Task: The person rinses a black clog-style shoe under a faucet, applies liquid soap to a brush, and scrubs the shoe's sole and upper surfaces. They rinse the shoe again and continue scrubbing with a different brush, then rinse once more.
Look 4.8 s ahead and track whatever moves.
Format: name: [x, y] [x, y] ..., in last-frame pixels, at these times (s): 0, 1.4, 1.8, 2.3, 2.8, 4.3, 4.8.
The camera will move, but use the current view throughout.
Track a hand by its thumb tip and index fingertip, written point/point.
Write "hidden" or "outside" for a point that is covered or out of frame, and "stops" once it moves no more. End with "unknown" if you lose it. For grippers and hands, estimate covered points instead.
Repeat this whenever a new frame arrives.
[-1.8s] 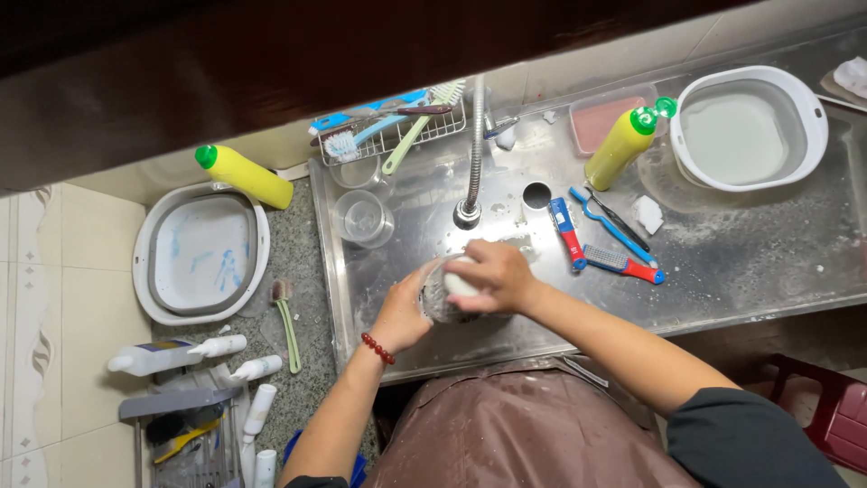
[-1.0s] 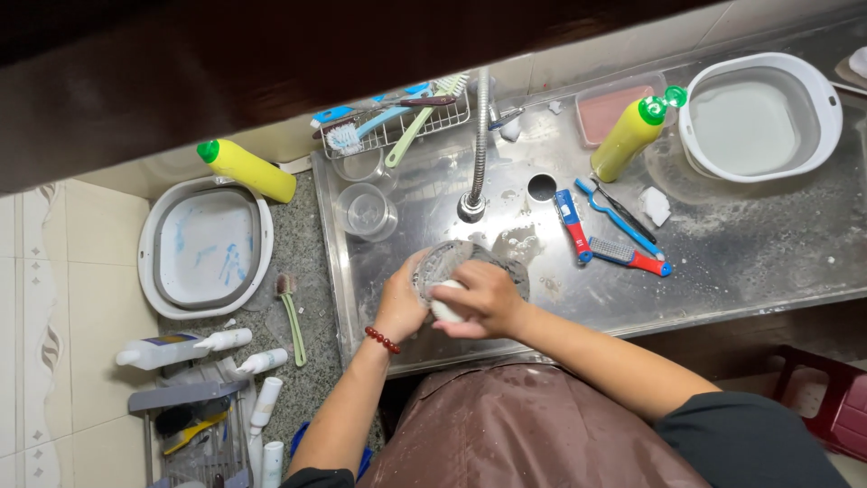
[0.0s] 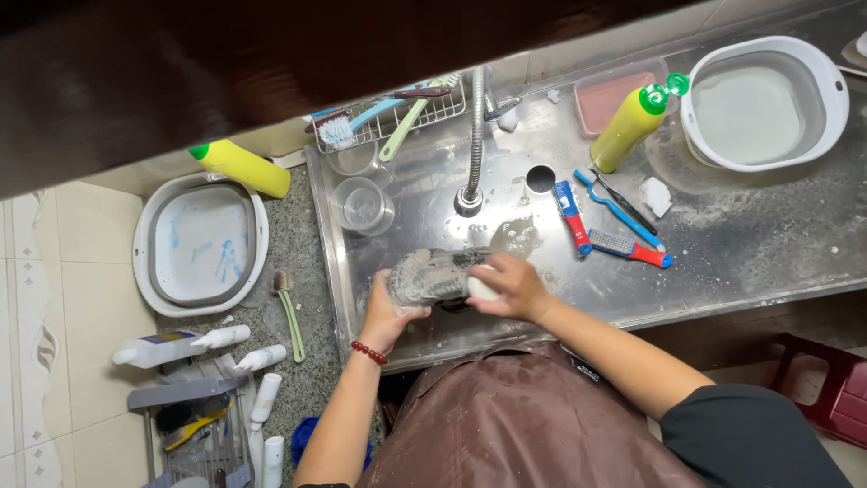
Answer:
black clog-style shoe: [442, 277] [442, 287] [450, 297] [448, 290] [472, 283] [471, 274] [461, 277]
white oval scrub brush: [482, 283] [499, 255] [483, 247] [473, 277] [498, 257] [488, 260] [458, 269]
left hand: [430, 315]/[401, 274] [429, 332]/[395, 292] [429, 337]/[413, 295] [416, 324]/[441, 290] [459, 309]/[465, 262] [479, 300]/[470, 248] [449, 310]/[446, 263]
right hand: [475, 302]/[473, 271] [485, 271]/[490, 234] [463, 265]/[467, 231] [467, 292]/[465, 248] [483, 287]/[479, 239] [473, 277]/[470, 236] [444, 285]/[445, 242]

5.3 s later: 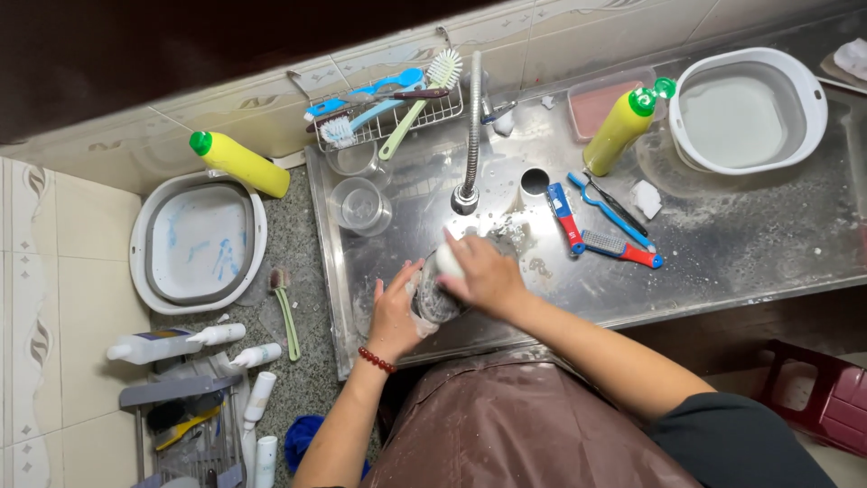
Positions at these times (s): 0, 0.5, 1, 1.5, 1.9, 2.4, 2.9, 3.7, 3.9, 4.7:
black clog-style shoe: [447, 282] [470, 264] [446, 270] [461, 262] [452, 273] [455, 255] [469, 247] [452, 263] [450, 278] [461, 265]
white oval scrub brush: [450, 260] [430, 282] [468, 261] [440, 277] [456, 257] [465, 266] [444, 292] [446, 261] [487, 221] [447, 262]
left hand: [436, 317]/[430, 271] [441, 315]/[431, 269] [436, 310]/[411, 266] [438, 305]/[417, 259] [451, 304]/[439, 251] [449, 295]/[440, 245] [446, 289]/[433, 245] [435, 320]/[405, 279] [435, 331]/[409, 293] [445, 324]/[425, 290]
right hand: [438, 280]/[446, 227] [430, 295]/[430, 254] [448, 285]/[450, 247] [438, 295]/[432, 255] [444, 291]/[432, 252] [458, 293]/[444, 263] [447, 310]/[436, 275] [446, 273]/[449, 235] [472, 232]/[485, 200] [442, 281]/[448, 245]

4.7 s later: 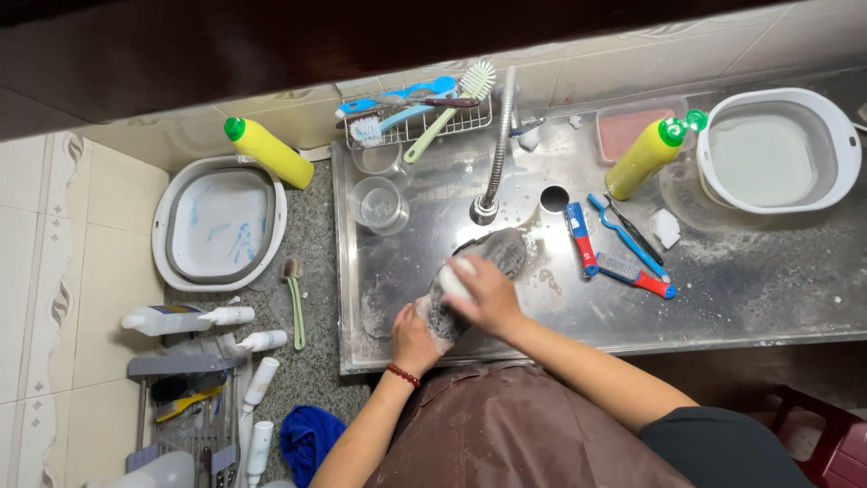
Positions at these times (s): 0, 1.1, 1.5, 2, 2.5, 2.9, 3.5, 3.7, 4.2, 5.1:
black clog-style shoe: [470, 282] [471, 293] [466, 290] [470, 269] [449, 282] [443, 281] [442, 283] [448, 283] [467, 292] [437, 281]
white oval scrub brush: [457, 278] [492, 269] [498, 252] [448, 320] [505, 238] [491, 249] [499, 242] [488, 272] [503, 268] [460, 252]
left hand: [449, 338]/[432, 303] [425, 324]/[433, 304] [450, 330]/[443, 303] [451, 325]/[433, 291] [438, 337]/[411, 306] [433, 335]/[411, 309] [433, 339]/[411, 316] [433, 342]/[410, 314] [426, 267]/[419, 261] [410, 269]/[413, 256]
right hand: [450, 296]/[459, 260] [482, 284]/[487, 248] [487, 262]/[495, 227] [443, 346]/[437, 308] [479, 256]/[491, 229] [486, 252]/[502, 227] [482, 252]/[492, 230] [475, 280]/[489, 253] [509, 243]/[506, 239] [450, 270]/[462, 235]

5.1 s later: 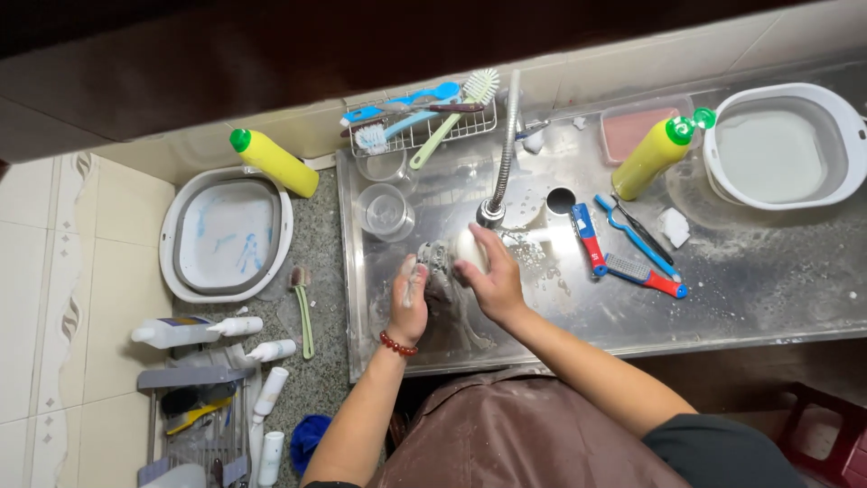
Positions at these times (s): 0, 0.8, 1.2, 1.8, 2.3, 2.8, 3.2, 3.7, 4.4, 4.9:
black clog-style shoe: [444, 282] [462, 281] [467, 283] [460, 290] [456, 282] [454, 306] [449, 305] [451, 300] [471, 281] [471, 265]
white oval scrub brush: [467, 252] [488, 265] [483, 259] [466, 265] [487, 273] [470, 265] [468, 293] [493, 290] [483, 263] [498, 293]
left hand: [417, 270]/[420, 258] [446, 275]/[453, 261] [450, 276]/[460, 266] [440, 278]/[450, 261] [424, 271]/[433, 262] [418, 303]/[440, 291] [412, 296]/[431, 287] [408, 291]/[429, 289] [466, 273]/[477, 265] [453, 263]/[464, 250]
right hand: [458, 270]/[469, 234] [469, 301]/[474, 261] [470, 278]/[479, 238] [457, 278]/[467, 240] [472, 285]/[482, 255] [471, 281]/[471, 249] [465, 312]/[464, 274] [481, 301]/[483, 270] [472, 284]/[483, 240] [479, 309]/[495, 274]

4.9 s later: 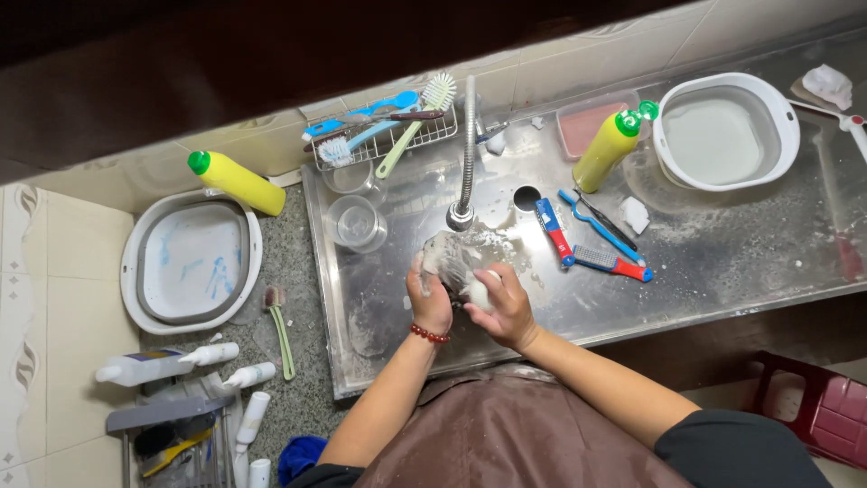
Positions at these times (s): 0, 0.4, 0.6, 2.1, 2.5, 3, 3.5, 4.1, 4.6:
black clog-style shoe: [451, 266] [446, 268] [451, 267] [464, 279] [466, 297] [462, 290] [441, 288] [436, 290] [437, 296]
white oval scrub brush: [480, 290] [472, 288] [466, 269] [482, 263] [470, 271] [463, 271] [461, 271] [470, 278] [477, 272]
left hand: [434, 264]/[443, 251] [428, 264]/[427, 249] [433, 260]/[447, 252] [448, 276]/[453, 271] [455, 285]/[463, 268] [445, 273]/[458, 270] [407, 275]/[408, 260] [398, 283]/[400, 268] [392, 286]/[398, 273]
right hand: [462, 307]/[475, 271] [457, 300]/[467, 262] [444, 287]/[462, 246] [465, 284]/[470, 244] [468, 274]/[466, 233] [460, 273]/[465, 234] [451, 280]/[459, 247] [456, 281]/[467, 251] [468, 279]/[479, 253]

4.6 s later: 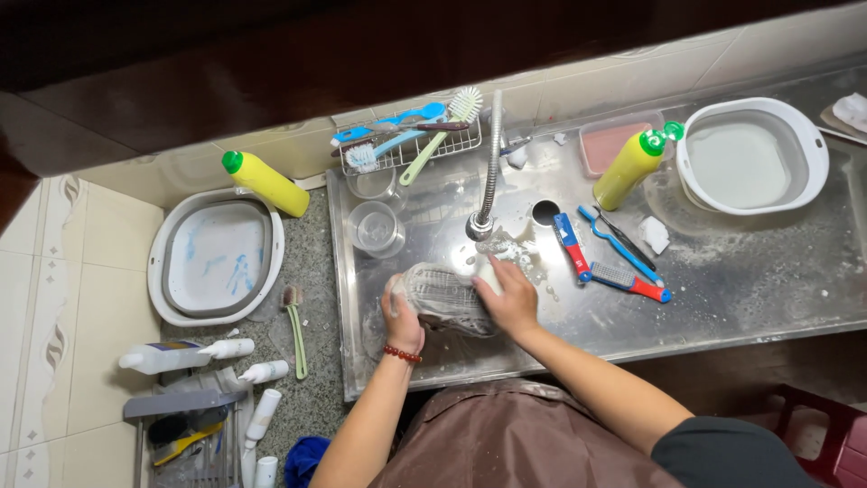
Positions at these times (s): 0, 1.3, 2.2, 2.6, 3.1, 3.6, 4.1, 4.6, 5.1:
black clog-style shoe: [446, 298] [435, 284] [465, 284] [493, 290] [489, 290] [474, 297] [463, 305] [445, 306] [438, 308]
white oval scrub brush: [486, 275] [441, 293] [473, 293] [498, 268] [506, 261] [492, 265] [487, 268] [476, 279] [497, 283]
left hand: [402, 287]/[408, 273] [406, 281]/[408, 269] [445, 276]/[461, 266] [484, 288]/[496, 278] [488, 290]/[496, 293] [458, 304]/[467, 281] [430, 294]/[444, 282] [404, 294]/[422, 292] [383, 292]/[390, 290]
right hand: [477, 281]/[490, 256] [430, 317]/[429, 282] [454, 314]/[463, 279] [478, 285]/[489, 241] [490, 272]/[494, 239] [479, 278]/[480, 246] [483, 271]/[490, 253] [470, 288]/[473, 262] [489, 291]/[488, 262]

